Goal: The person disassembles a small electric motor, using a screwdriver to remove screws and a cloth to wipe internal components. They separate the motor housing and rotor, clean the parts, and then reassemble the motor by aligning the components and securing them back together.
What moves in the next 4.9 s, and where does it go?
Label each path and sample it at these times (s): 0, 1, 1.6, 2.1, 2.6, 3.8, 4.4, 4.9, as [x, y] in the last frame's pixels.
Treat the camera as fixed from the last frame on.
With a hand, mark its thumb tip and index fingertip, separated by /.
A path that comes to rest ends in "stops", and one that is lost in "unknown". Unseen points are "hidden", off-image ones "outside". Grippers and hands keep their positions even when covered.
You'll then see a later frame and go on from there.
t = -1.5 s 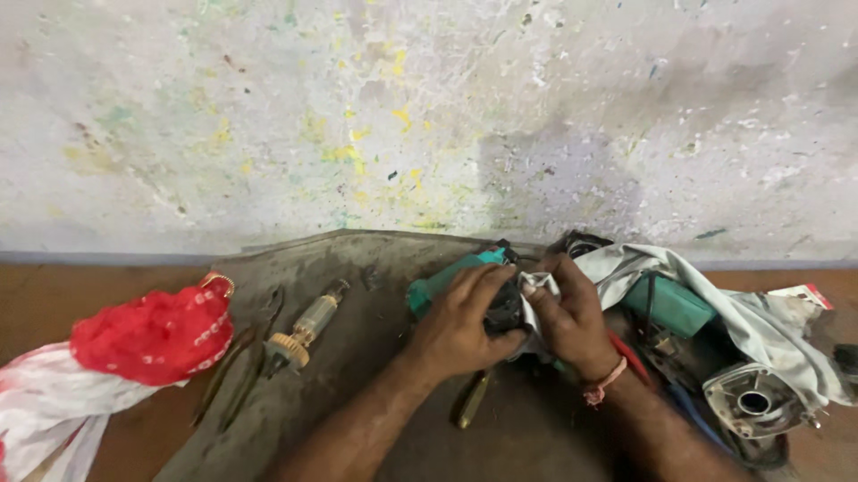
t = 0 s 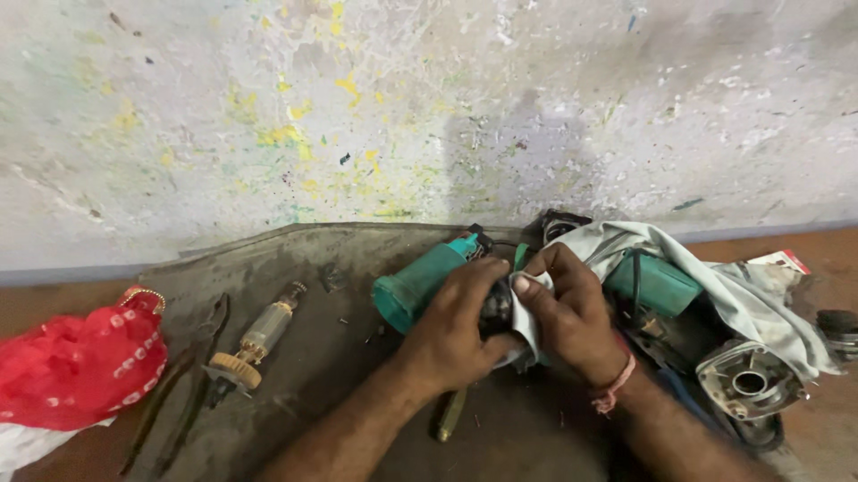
dark metal motor stator: [496, 307] [507, 307] [491, 310] [495, 303] [494, 303] [476, 306] [476, 312] [472, 312]
left hand: [512, 341]/[502, 265] [515, 339]/[510, 267] [499, 333]/[498, 252] [510, 338]/[500, 257] [507, 342]/[494, 254] [508, 348]/[494, 252] [511, 345]/[504, 276] [507, 335]/[497, 285]
right hand: [519, 284]/[528, 281] [526, 276]/[537, 279] [500, 308]/[516, 284] [521, 294]/[525, 284] [574, 246]/[570, 238] [532, 308]/[522, 266] [508, 323]/[507, 288] [508, 331]/[499, 305]

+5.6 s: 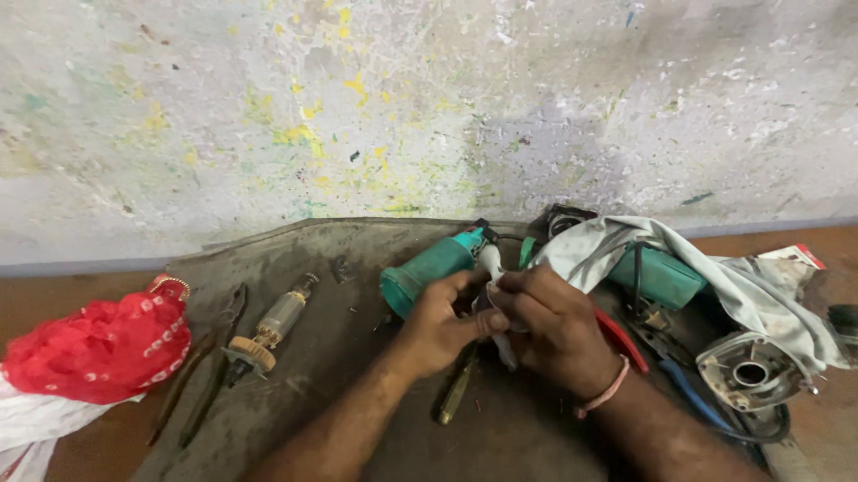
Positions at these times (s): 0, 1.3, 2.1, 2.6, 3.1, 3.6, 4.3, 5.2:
left hand: [504, 322]/[502, 279] [510, 337]/[503, 299] [512, 336]/[500, 305] [506, 337]/[502, 303] [508, 355]/[501, 302] [503, 349]/[493, 266] [479, 325]/[492, 249] [491, 327]/[491, 245]
right hand: [502, 323]/[494, 291] [512, 329]/[500, 288] [514, 330]/[502, 289] [507, 338]/[491, 300] [510, 342]/[500, 300] [530, 287]/[529, 268] [502, 313]/[515, 263] [499, 311]/[512, 271]

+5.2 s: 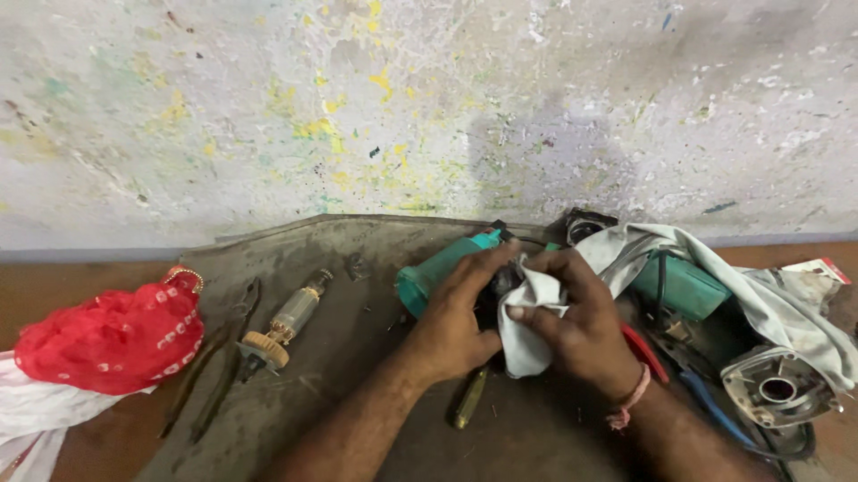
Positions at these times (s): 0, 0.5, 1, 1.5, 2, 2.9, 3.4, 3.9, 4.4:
dark metal motor stator: [497, 295] [500, 292] [504, 308] [490, 299] [502, 297] [508, 290] [500, 293] [495, 290] [517, 322]
left hand: [507, 328]/[510, 244] [518, 334]/[508, 251] [515, 333]/[517, 264] [507, 328]/[503, 255] [522, 333]/[497, 246] [524, 331]/[503, 240] [506, 337]/[507, 258] [506, 314]/[483, 284] [525, 340]/[519, 310]
right hand: [516, 311]/[530, 271] [589, 256]/[596, 239] [532, 292]/[536, 287] [537, 310]/[537, 281] [587, 249]/[591, 245] [601, 253]/[592, 247] [538, 293]/[528, 284] [597, 242]/[586, 245] [528, 270]/[527, 286]

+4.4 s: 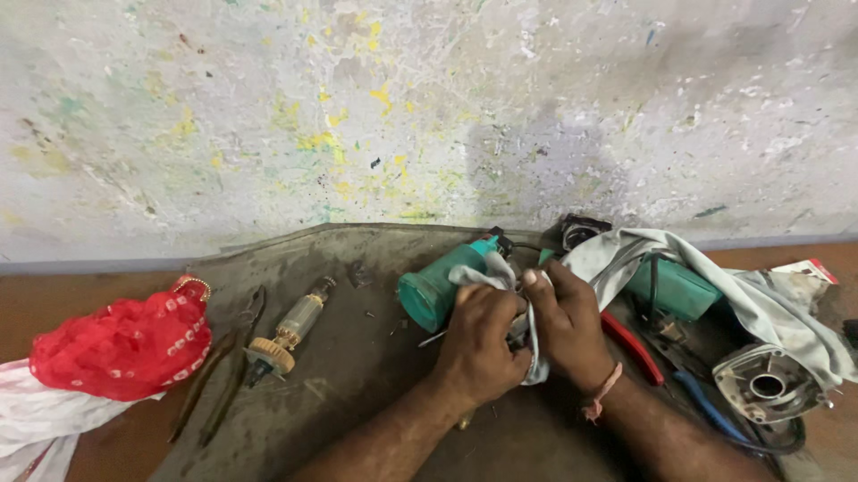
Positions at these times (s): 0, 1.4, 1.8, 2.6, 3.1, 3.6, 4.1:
dark metal motor stator: [517, 325] [504, 293] [522, 296] [503, 300] [512, 293] [513, 292] [501, 286]
left hand: [525, 343]/[520, 314] [513, 316]/[512, 282] [538, 341]/[542, 305] [508, 318]/[520, 276] [522, 338]/[537, 296] [515, 324]/[513, 271] [516, 331]/[522, 286]
right hand: [528, 275]/[527, 291] [520, 295]/[514, 271] [547, 258]/[548, 259] [521, 294]/[523, 272] [537, 271]/[541, 268] [559, 275]/[562, 268] [535, 280]/[536, 258]

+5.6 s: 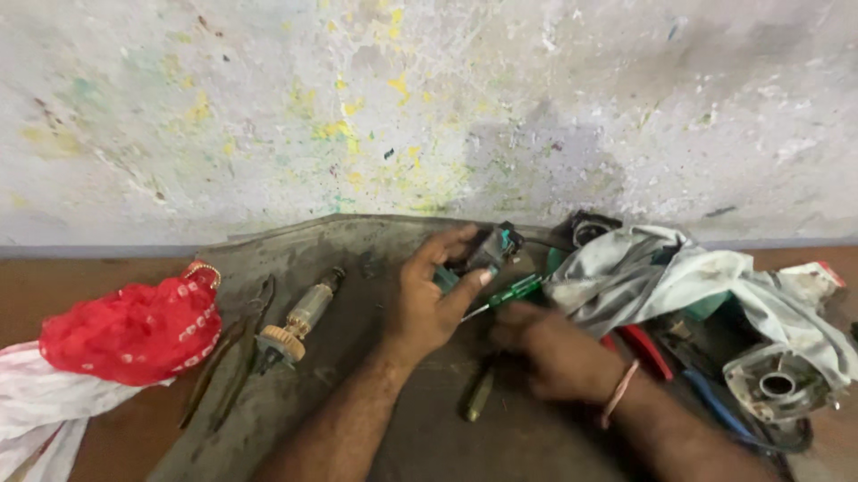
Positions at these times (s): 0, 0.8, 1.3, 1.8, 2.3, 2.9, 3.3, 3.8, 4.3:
dark metal motor stator: [480, 257] [510, 279] stops
yellow-handled screwdriver: [483, 388] [613, 277] [577, 313] [582, 303] [580, 310] [578, 317] [587, 306] [586, 314] [582, 319]
left hand: [483, 275]/[472, 233] [497, 287]/[497, 274] [501, 295]/[501, 278] [510, 301]/[504, 280] stops
right hand: [508, 374]/[490, 355] [572, 290]/[581, 269] [532, 304]/[542, 292] [531, 292]/[548, 285] [526, 288]/[545, 290] [526, 295]/[544, 291] [532, 290]/[550, 285] [530, 293]/[546, 291] [533, 299]/[547, 294]

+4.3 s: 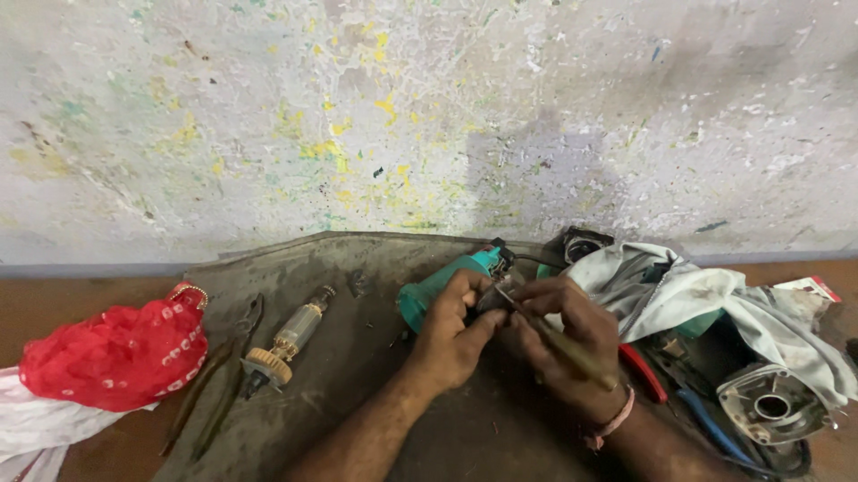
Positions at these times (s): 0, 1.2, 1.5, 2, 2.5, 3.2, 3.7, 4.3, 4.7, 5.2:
dark metal motor stator: [495, 299] [493, 302] [496, 296] [502, 295] [497, 294] [499, 295] [506, 293] [507, 302] [506, 326] [504, 294]
yellow-handled screwdriver: [560, 343] [564, 336] [569, 327] [588, 341] [560, 345] [586, 329] [572, 310] [570, 313] [565, 326] [574, 316]
left hand: [501, 315]/[495, 296] [501, 317]/[496, 297] [499, 314]/[494, 293] [504, 313]/[494, 285] [503, 311]/[496, 284] [502, 320]/[497, 280] [495, 316]/[497, 278] [509, 316]/[508, 299] [514, 322]/[511, 312] [492, 303]/[498, 297]
right hand: [520, 315]/[533, 310] [522, 311]/[533, 301] [523, 307]/[537, 303] [537, 311]/[549, 297] [507, 322]/[518, 309] [532, 305]/[536, 293] [531, 299]/[523, 269] [527, 308]/[521, 281] [519, 320]/[515, 299] [526, 321]/[525, 277]

